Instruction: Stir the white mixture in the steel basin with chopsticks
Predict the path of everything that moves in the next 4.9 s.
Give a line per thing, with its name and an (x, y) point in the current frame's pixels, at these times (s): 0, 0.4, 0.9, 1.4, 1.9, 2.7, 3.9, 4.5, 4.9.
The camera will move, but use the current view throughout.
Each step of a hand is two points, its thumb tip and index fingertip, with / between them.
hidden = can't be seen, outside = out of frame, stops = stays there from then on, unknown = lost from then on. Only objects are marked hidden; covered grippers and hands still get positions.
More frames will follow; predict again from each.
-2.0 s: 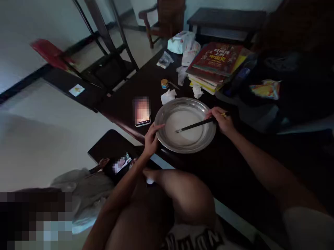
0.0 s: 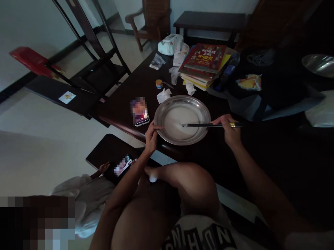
black chopsticks with gold bands: (212, 125) (215, 130) (207, 131) (213, 133) (207, 132) (211, 134) (208, 133) stops
right hand: (220, 116)/(212, 125) (224, 122)/(213, 131) (212, 130)/(207, 134) (219, 128)/(211, 136) (212, 131)/(206, 136) (216, 129)/(209, 137) (212, 131)/(205, 133) stops

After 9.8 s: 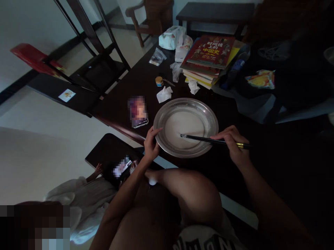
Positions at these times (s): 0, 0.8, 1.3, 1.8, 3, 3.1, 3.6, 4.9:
right hand: (222, 135)/(210, 138) (215, 139)/(206, 140) (222, 135)/(210, 137) (215, 139)/(207, 141) (220, 137)/(209, 138) stops

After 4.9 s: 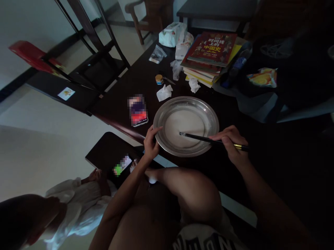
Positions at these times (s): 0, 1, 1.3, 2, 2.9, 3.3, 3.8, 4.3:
right hand: (220, 136)/(209, 139) (221, 137)/(210, 139) (221, 136)/(209, 139) (217, 138)/(208, 141) (220, 137)/(208, 139) (216, 139)/(207, 141) (218, 138)/(208, 139) (214, 140)/(206, 141)

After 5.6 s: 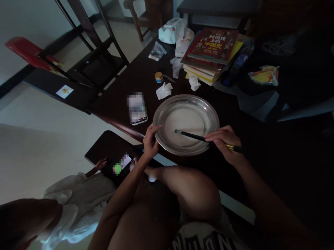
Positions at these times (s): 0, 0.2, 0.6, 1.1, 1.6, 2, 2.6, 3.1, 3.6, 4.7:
black chopsticks with gold bands: (209, 140) (216, 140) (214, 140) (212, 138) (214, 140) (209, 140) (211, 141) (214, 140) (212, 143) (209, 142)
right hand: (214, 140)/(206, 141) (220, 136)/(209, 138) (220, 136)/(209, 137) (216, 138)/(208, 139) (220, 136)/(210, 138) (215, 139)/(206, 140) (217, 138)/(207, 140) (219, 137)/(209, 140) (218, 139)/(208, 143) (214, 141)/(206, 143)

